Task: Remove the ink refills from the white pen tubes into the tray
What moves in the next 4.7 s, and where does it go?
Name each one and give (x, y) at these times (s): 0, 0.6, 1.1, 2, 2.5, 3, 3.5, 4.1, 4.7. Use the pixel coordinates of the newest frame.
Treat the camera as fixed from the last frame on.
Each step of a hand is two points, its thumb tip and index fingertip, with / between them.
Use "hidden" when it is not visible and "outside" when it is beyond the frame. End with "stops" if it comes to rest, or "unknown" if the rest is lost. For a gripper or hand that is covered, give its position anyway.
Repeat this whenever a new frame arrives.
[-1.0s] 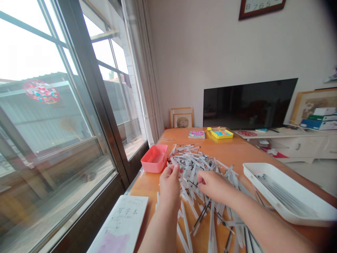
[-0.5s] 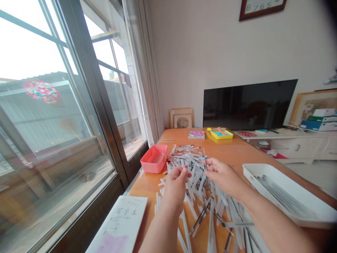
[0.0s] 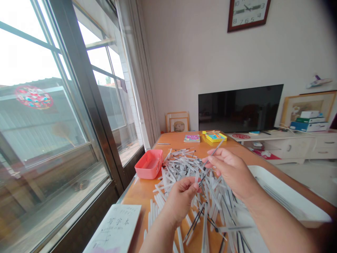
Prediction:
white pen tube: (196, 180) (197, 177) (187, 174) (173, 169) (172, 169) (178, 169) (210, 185) (213, 189) (212, 189)
black ink refill: (211, 157) (201, 165) hidden hidden hidden hidden hidden hidden hidden
right hand: (209, 156)/(208, 155) (200, 168)/(198, 165) (202, 189)/(200, 191) (188, 200)/(185, 203) (182, 197)/(181, 200) (192, 193)/(192, 196) (222, 184)/(219, 184) (219, 186)/(216, 185) (218, 186)/(216, 184)

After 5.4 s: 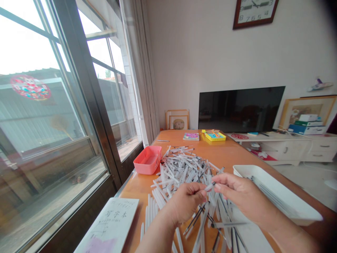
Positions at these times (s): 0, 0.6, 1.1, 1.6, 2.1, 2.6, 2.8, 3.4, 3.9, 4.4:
white pen tube: (210, 188) (212, 191) (211, 190) (212, 190) (211, 191) (210, 190) (210, 191) (216, 179) hidden hidden
left hand: (212, 193)/(215, 198) (214, 197)/(217, 205) (210, 197)/(213, 205) (210, 198)/(213, 205) (210, 198)/(212, 206) (208, 197)/(209, 205) (209, 198)/(207, 208) (203, 187)/(204, 191) (176, 167)/(176, 169) (170, 167)/(171, 170)
right hand: (216, 186)/(212, 180) (216, 182)/(226, 199) (216, 183)/(226, 198) (217, 183)/(225, 198) (216, 185)/(224, 200) (217, 182)/(222, 197) (215, 186)/(223, 198) (215, 177)/(220, 192) (196, 198)/(193, 203) (188, 195)/(185, 198)

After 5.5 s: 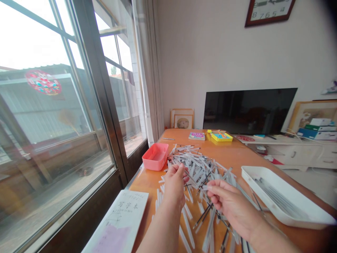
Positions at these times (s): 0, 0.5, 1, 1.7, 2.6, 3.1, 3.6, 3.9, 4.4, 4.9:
white pen tube: (206, 188) (208, 191) (206, 186) (210, 180) (215, 183) (281, 191) hidden hidden hidden hidden
left hand: (185, 164)/(184, 169) (189, 164)/(187, 169) (194, 166)/(192, 171) (201, 167)/(198, 172) (213, 172)/(209, 176) (202, 169)/(198, 172) (195, 166)/(190, 169) (185, 163)/(183, 167) (181, 164)/(180, 167) (188, 170)/(186, 169)
right hand: (210, 187)/(209, 188) (209, 193)/(210, 195) (210, 189)/(209, 190) (216, 183)/(214, 187) (219, 187)/(219, 193) (281, 189)/(284, 195) unknown

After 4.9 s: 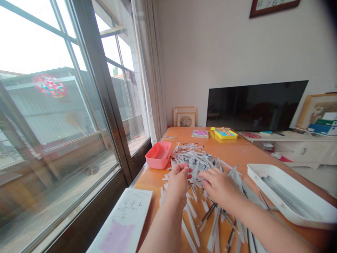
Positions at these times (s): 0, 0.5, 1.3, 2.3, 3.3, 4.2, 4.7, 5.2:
white pen tube: hidden (200, 168) (189, 164) (208, 172) (207, 170) (227, 164) (226, 163) (224, 162)
black ink refill: hidden hidden (210, 186) (224, 161) (214, 172) hidden hidden hidden
left hand: (191, 168)/(189, 167) (207, 174)/(205, 175) (197, 170)/(196, 170) (213, 180)/(214, 183) (212, 179)/(212, 181) (190, 170)/(190, 168) (181, 157)/(186, 173) (176, 157)/(178, 171)
right hand: (205, 180)/(199, 179) (210, 173)/(208, 172) (205, 175)/(206, 181) (240, 147)/(243, 142) (221, 155)/(217, 157) (227, 178)/(224, 179) (234, 172)/(230, 170) (223, 172)/(220, 173)

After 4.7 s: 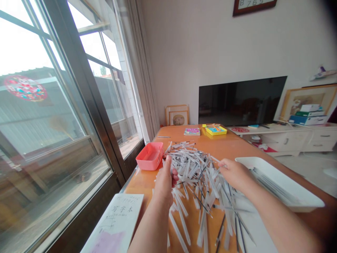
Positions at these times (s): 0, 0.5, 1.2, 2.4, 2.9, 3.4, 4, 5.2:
white pen tube: (168, 159) (165, 162) (163, 166) (168, 160) (173, 165) (200, 177) (206, 182) (206, 187)
left hand: (169, 158)/(176, 173) (165, 158)/(167, 173) (162, 158)/(166, 171) (168, 159)/(172, 174) (173, 159)/(178, 175) (199, 170)/(202, 191) (203, 177)/(205, 195) (202, 180)/(204, 195)
right hand: (222, 168)/(219, 167) (212, 169)/(210, 170) (193, 174)/(188, 173) (205, 176)/(203, 179) (203, 175)/(203, 177) (217, 180)/(220, 183) (215, 183)/(212, 184) (212, 188)/(212, 193)

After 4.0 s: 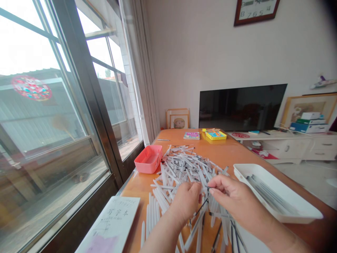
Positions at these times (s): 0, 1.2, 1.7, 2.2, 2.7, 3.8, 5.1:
left hand: (200, 183)/(201, 201) (199, 185)/(200, 201) (199, 183)/(200, 200) (198, 184)/(200, 199) (199, 183)/(201, 200) (210, 195)/(209, 208) (183, 170)/(181, 177)
right hand: (211, 190)/(208, 190) (208, 194)/(208, 199) (208, 190)/(211, 199) (207, 190)/(216, 201) (207, 188)/(216, 202) (212, 182)/(222, 196) (210, 190)/(207, 190)

